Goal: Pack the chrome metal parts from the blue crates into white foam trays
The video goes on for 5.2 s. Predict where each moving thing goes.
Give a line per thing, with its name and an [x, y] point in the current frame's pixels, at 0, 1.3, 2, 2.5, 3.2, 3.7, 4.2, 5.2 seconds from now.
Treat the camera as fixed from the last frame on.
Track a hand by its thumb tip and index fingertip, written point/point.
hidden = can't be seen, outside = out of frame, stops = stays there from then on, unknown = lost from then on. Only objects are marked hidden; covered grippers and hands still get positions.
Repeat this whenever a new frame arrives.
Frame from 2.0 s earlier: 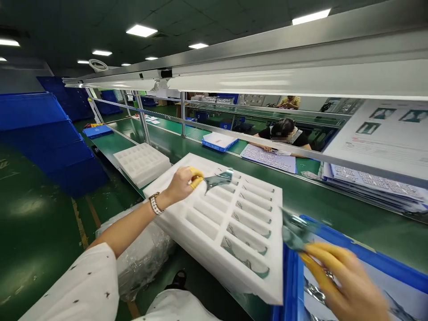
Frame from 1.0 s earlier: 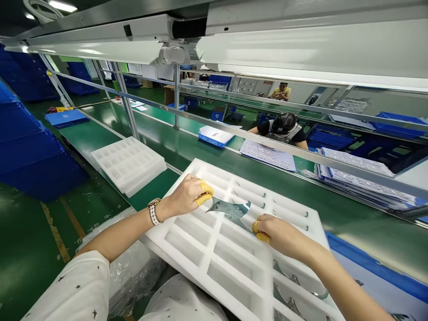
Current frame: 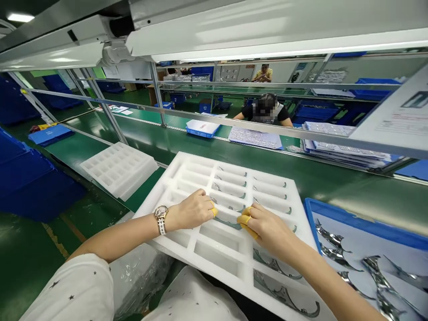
curved chrome metal part: hidden outside outside outside [234, 235] [219, 240] [223, 241] [224, 238]
curved chrome metal part: hidden outside outside outside [212, 191] [207, 215] [220, 246] [225, 262]
left hand: [211, 204]/[208, 213] outside [337, 320]/[337, 312] outside [196, 193]/[201, 192] [184, 209]/[190, 212] [188, 220]/[184, 233] [199, 248]/[194, 257]
right hand: [251, 218]/[242, 226] outside outside outside [272, 253]/[260, 257] [258, 242]/[252, 258] [252, 244]/[249, 257] [310, 282]/[292, 274]

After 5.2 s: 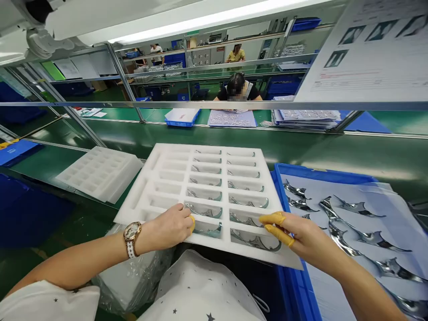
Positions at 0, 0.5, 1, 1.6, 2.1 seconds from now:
curved chrome metal part: [207, 231] [201, 231] [198, 230] [198, 230] [203, 228]
left hand: [183, 225]/[179, 233] [184, 210]/[190, 211] [183, 208]/[189, 207] [184, 207]/[189, 206] [180, 203]/[187, 205]
right hand: [268, 225]/[258, 224] [225, 226]/[224, 239] [228, 229]/[225, 244] [228, 233]/[225, 241] [240, 213]/[235, 222]

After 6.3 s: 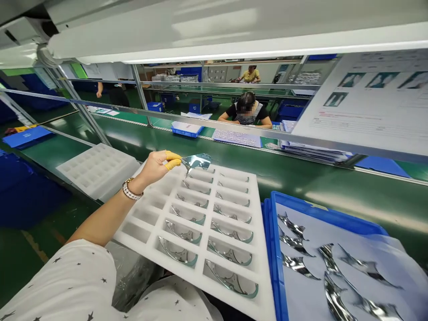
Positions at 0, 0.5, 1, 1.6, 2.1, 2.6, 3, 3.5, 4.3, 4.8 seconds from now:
curved chrome metal part: [197, 162] [162, 161] [148, 169] [143, 183] [148, 187] [154, 165] [157, 164] [169, 162] [166, 167] [167, 169]
curved chrome metal part: hidden hidden [220, 183] [179, 161] [180, 164] [172, 161] stops
left hand: [182, 161]/[184, 161] [146, 163]/[149, 165] [136, 172]/[141, 175] [140, 184]/[147, 188] [143, 186]/[149, 190] [144, 164]/[151, 165] [149, 159]/[155, 165] [157, 162]/[162, 154] [157, 163]/[165, 158] [156, 162]/[161, 160]

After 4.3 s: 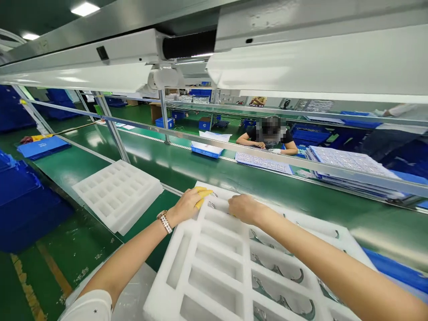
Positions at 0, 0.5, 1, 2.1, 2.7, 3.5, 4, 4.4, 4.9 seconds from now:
curved chrome metal part: hidden hidden outside outside hidden outside [179, 226] [174, 206] [184, 205]
curved chrome metal part: hidden hidden outside outside hidden outside [224, 225] [222, 225] [221, 224]
left hand: [203, 198]/[213, 193] [202, 197]/[205, 193] outside/[407, 289] outside unknown
right hand: [241, 209]/[242, 218] [353, 260]/[336, 253] unknown

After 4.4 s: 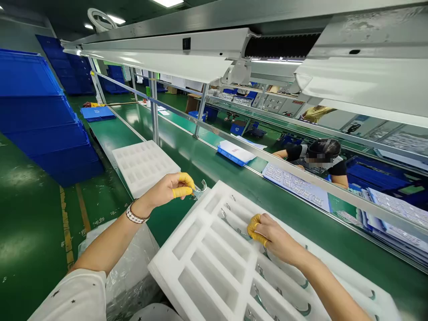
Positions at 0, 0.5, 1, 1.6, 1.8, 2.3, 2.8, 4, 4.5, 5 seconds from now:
curved chrome metal part: [200, 190] [208, 193] [224, 201] [247, 250] [237, 239] [236, 235] [229, 240] [227, 248] stops
left hand: [193, 191]/[191, 189] [202, 195]/[199, 193] [221, 209]/[219, 211] [241, 245]/[243, 241] [214, 215]/[215, 218] [206, 213]/[208, 216] [207, 213]/[209, 217] unknown
right hand: [256, 228]/[256, 240] [264, 237]/[256, 242] [285, 234]/[276, 233] [258, 264]/[255, 256] [251, 265]/[248, 266] [256, 251]/[253, 256] [241, 246]/[243, 254] unknown

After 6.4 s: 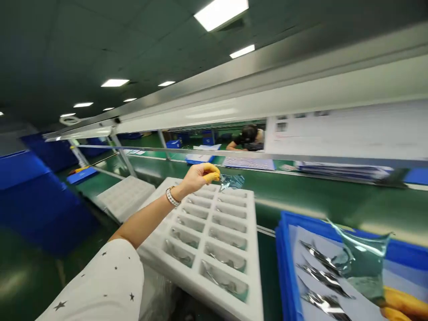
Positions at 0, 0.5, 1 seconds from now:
curved chrome metal part: [231, 182] [142, 199] [152, 202]
left hand: [221, 177]/[218, 177] [116, 197]/[118, 198] [123, 197]/[128, 198]

